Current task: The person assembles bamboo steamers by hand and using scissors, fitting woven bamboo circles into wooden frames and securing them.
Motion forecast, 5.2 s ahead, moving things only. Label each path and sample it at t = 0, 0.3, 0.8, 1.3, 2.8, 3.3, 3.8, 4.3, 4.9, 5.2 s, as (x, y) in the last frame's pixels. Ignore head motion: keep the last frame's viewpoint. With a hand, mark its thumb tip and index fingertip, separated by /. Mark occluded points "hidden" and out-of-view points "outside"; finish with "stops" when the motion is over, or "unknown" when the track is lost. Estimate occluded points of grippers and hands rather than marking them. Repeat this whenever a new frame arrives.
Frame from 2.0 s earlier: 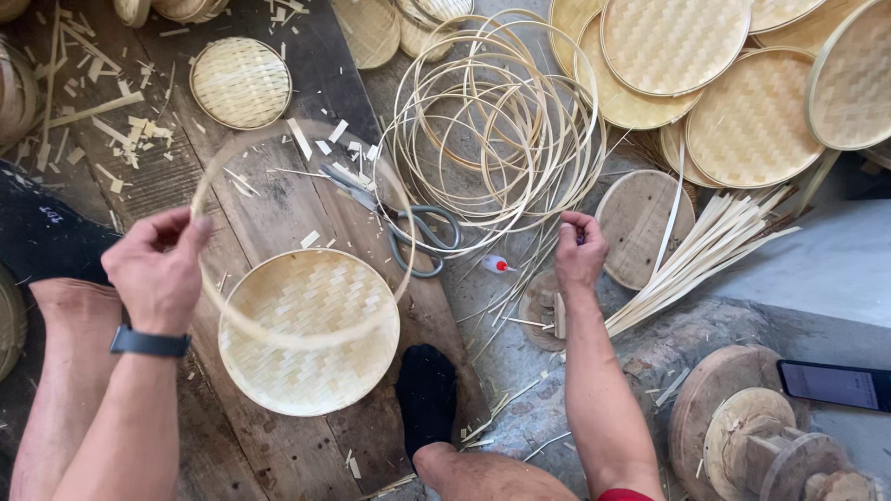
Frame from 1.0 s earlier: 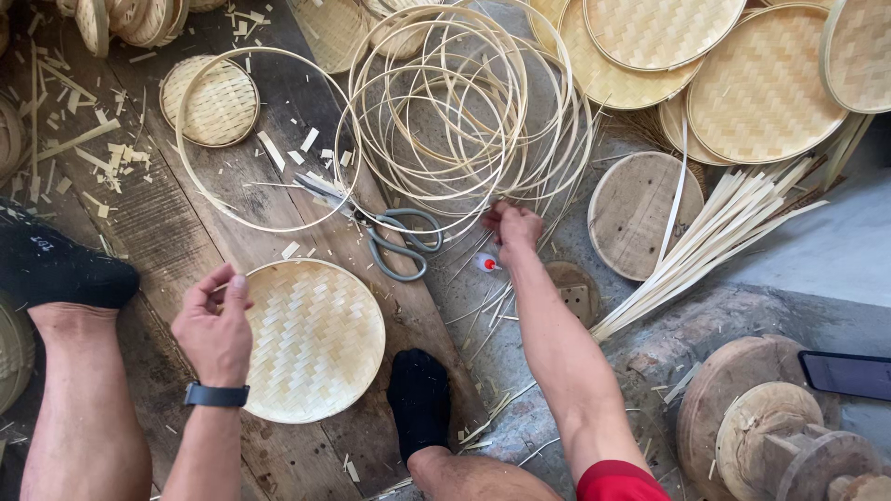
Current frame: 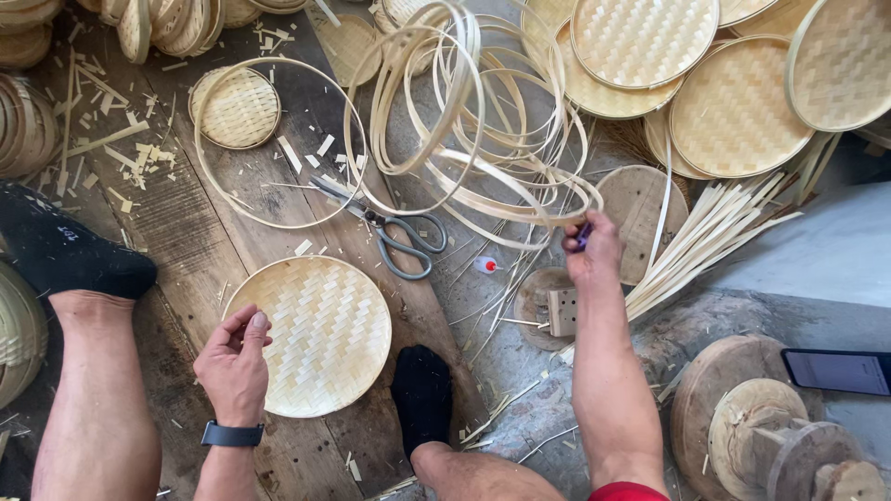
bamboo hoop: (515, 188) (671, 221) (356, 259) (314, 292) (309, 321) (309, 320) (312, 323) (313, 326) (321, 320) (319, 316)
round woven bamboo tray: (308, 335) (308, 335) (308, 335) (308, 335) (319, 322) (320, 322) (324, 322) (323, 323) (330, 317) (328, 313)
purple clip: (581, 237) (615, 278) hidden hidden (323, 246) (283, 249) (296, 246) (294, 254) (302, 250) (284, 250)
left hand: (259, 319)/(254, 308) (260, 328)/(254, 317) (225, 289)/(262, 272) (195, 320)/(223, 301) (273, 264)/(275, 258) (273, 267)/(276, 259) (313, 395)/(297, 368) (309, 410)/(291, 408) (317, 413)/(295, 401) (320, 401)/(308, 385)
right hand: (591, 211)/(589, 214) (652, 254)/(658, 257) (451, 306)/(448, 300) (402, 266)/(393, 243) (319, 252)/(309, 240) (286, 247)/(279, 239) (370, 385)/(356, 371) (367, 388)/(367, 378) (373, 380)/(374, 357) (368, 370)/(353, 374)

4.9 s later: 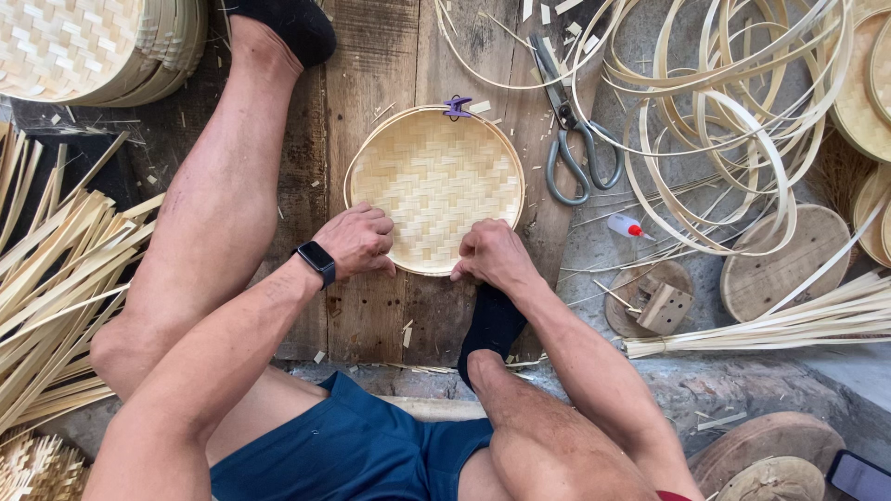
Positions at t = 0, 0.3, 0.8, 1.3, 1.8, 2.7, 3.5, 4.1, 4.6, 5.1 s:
bamboo hoop: (434, 191) (435, 186) (436, 169) (437, 168) (439, 170) (433, 187) (436, 180) (413, 186) (415, 176) (411, 175)
round woven bamboo tray: (436, 191) (435, 185) (437, 170) (438, 169) (439, 170) (436, 188) (434, 181) (410, 186) (411, 176) (407, 173)
purple clip: (457, 107) (439, 97) (380, 100) (379, 100) (365, 121) (366, 136) (367, 126) (344, 138) (351, 134) (359, 130)
left hand: (389, 275)/(373, 253) (397, 266)/(391, 245) (400, 250)/(392, 237) (398, 248)/(396, 236) (401, 260)/(393, 240) (405, 269)/(390, 250) (406, 264)/(394, 249) (401, 259)/(391, 246) unknown
right hand: (455, 275)/(466, 255) (454, 263)/(439, 259) (456, 259)/(456, 251) (452, 252)/(463, 243) (470, 261)/(470, 260) (395, 119)/(396, 108) (409, 95)/(446, 89) (415, 105)/(443, 117) (445, 109)/(463, 127) (467, 146)/(475, 146)

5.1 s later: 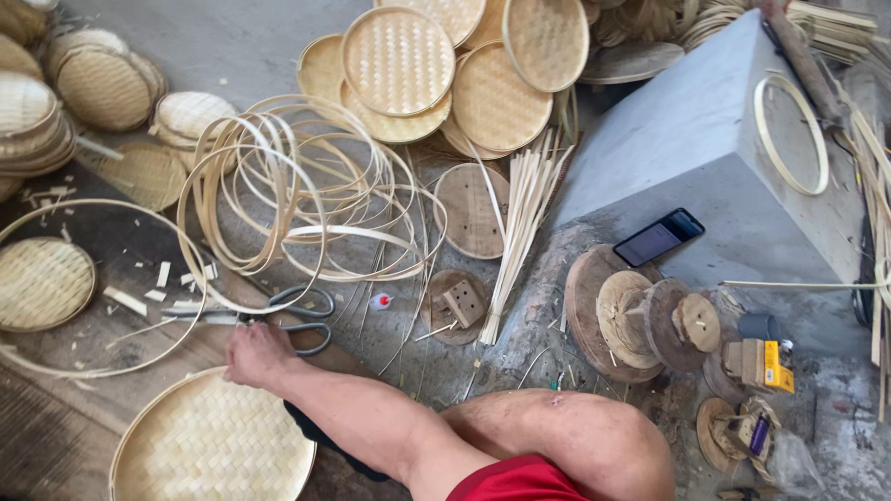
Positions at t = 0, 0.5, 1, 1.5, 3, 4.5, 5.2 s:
bamboo hoop: (213, 448) (234, 425) (237, 423) (240, 422) (238, 419) (236, 407) (229, 409)
round woven bamboo tray: (213, 448) (234, 425) (237, 423) (240, 422) (238, 419) (236, 407) (229, 409)
purple clip: (126, 487) (127, 477) (137, 473) (148, 468) (140, 431) (135, 424) (138, 466)
right hand: (228, 380)/(235, 371) (136, 416)/(162, 382) (140, 442)/(142, 413) (230, 340)/(236, 327) outside/(265, 483) (304, 471)/(296, 451) (299, 467)/(287, 471)

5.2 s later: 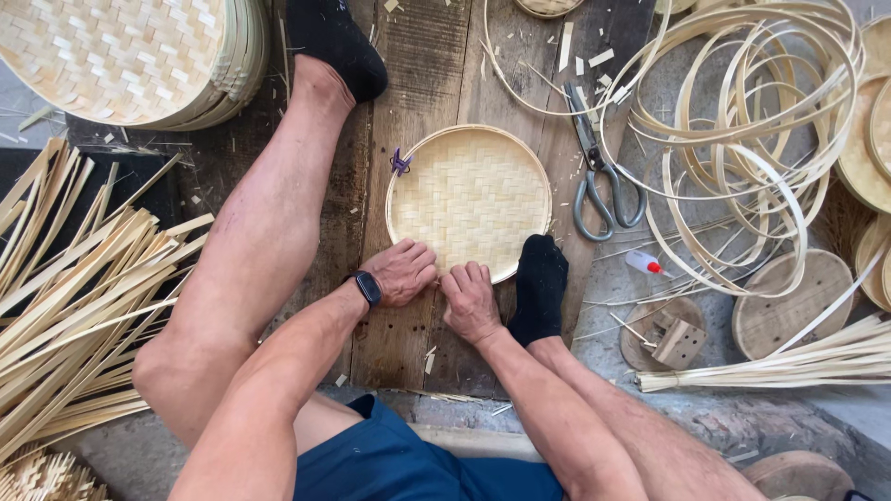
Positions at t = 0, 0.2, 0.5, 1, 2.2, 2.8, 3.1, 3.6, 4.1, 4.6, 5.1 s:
purple clip: (400, 164) (398, 162) (404, 158) (401, 157) (396, 166) (398, 160) (392, 186) (393, 186) (394, 190) (393, 188) (387, 180)
left hand: (427, 279)/(423, 270) (424, 272)/(424, 265) (424, 275)/(425, 267) (429, 277)/(427, 272) (423, 268)/(426, 262) (434, 264)/(426, 254) (431, 264)/(428, 257) (436, 263)/(432, 258) (439, 264)/(436, 260) (422, 243)/(437, 244) (425, 219)/(433, 213)
right hand: (450, 290)/(446, 283) (446, 283)/(446, 278) (459, 285)/(454, 281) (451, 289)/(452, 283) (460, 280)/(458, 275) (461, 284)/(462, 276) (477, 278)/(475, 274) (447, 260)/(453, 259) (456, 253)/(462, 252) stops

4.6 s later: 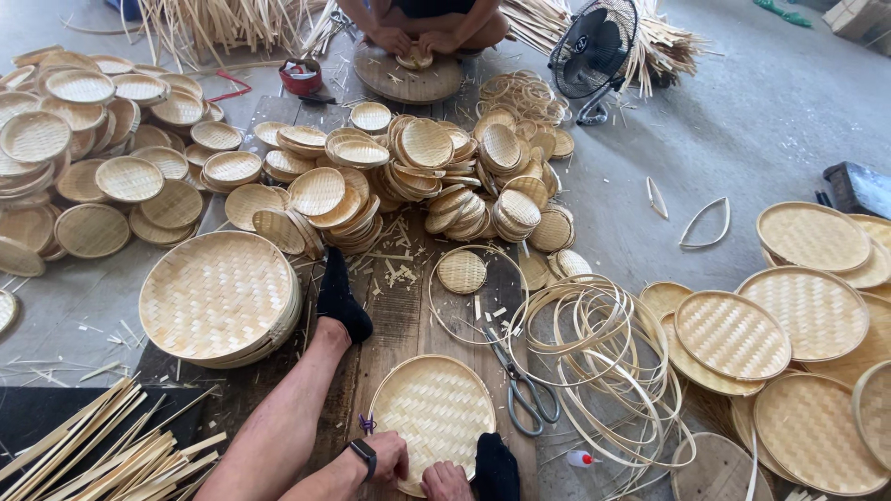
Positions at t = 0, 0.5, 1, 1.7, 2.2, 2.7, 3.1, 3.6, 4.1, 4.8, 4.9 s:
bamboo hoop: (433, 424) (427, 422) (424, 417) (427, 418) (429, 416) (435, 390) (452, 417) (451, 377) (433, 389) stops
round woven bamboo tray: (433, 424) (427, 422) (424, 417) (427, 418) (429, 416) (435, 390) (452, 422) (451, 377) (433, 389) stops
purple clip: (368, 423) (363, 420) (361, 416) (364, 416) (365, 414) (366, 374) (378, 369) (393, 363) (383, 369) (382, 375) (384, 379)
left hand: (390, 474)/(402, 474) (391, 455)/(398, 450) (408, 472)/(409, 468) (412, 483)/(413, 477) (407, 478)/(411, 480) (422, 420)/(421, 399) (437, 405)/(436, 391) (443, 443)/(442, 434) (432, 463)/(422, 454) (394, 428)/(380, 436) (394, 429)/(382, 437)
right hand: (416, 481)/(421, 472) (419, 484)/(422, 476) (420, 477)/(424, 472) (448, 478)/(446, 473) (427, 487)/(425, 477) (437, 423)/(437, 417) (467, 410)/(476, 391) (468, 443)/(475, 424) (457, 452)/(464, 442) (430, 459)/(448, 446) (431, 458)/(449, 445)

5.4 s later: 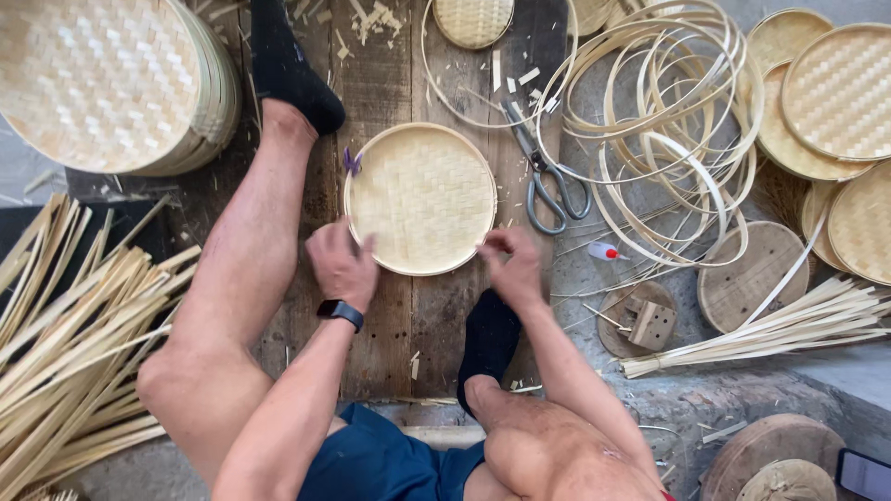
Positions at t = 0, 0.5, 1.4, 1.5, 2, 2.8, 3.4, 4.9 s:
bamboo hoop: (419, 199) (417, 202) (438, 241) (438, 241) (396, 250) (405, 251) (401, 285) (406, 319)
round woven bamboo tray: (419, 199) (417, 202) (438, 241) (438, 241) (396, 250) (406, 259) (401, 288) (405, 328)
purple clip: (352, 164) (349, 167) (406, 182) (406, 176) (401, 174) (459, 185) stops
left hand: (375, 238)/(359, 226) (434, 274)/(426, 272) (437, 296)/(425, 282) (436, 304)/(424, 291) (367, 273)/(336, 241) (338, 259)/(339, 238) (404, 299)/(406, 283) (344, 283)/(349, 268)
right hand: (477, 249)/(486, 240) (456, 257)/(487, 255) (460, 298)/(485, 279) (460, 303)/(485, 289) (445, 216)/(469, 164) (457, 235)/(441, 214) (423, 301)/(414, 278) (458, 319)/(452, 301)

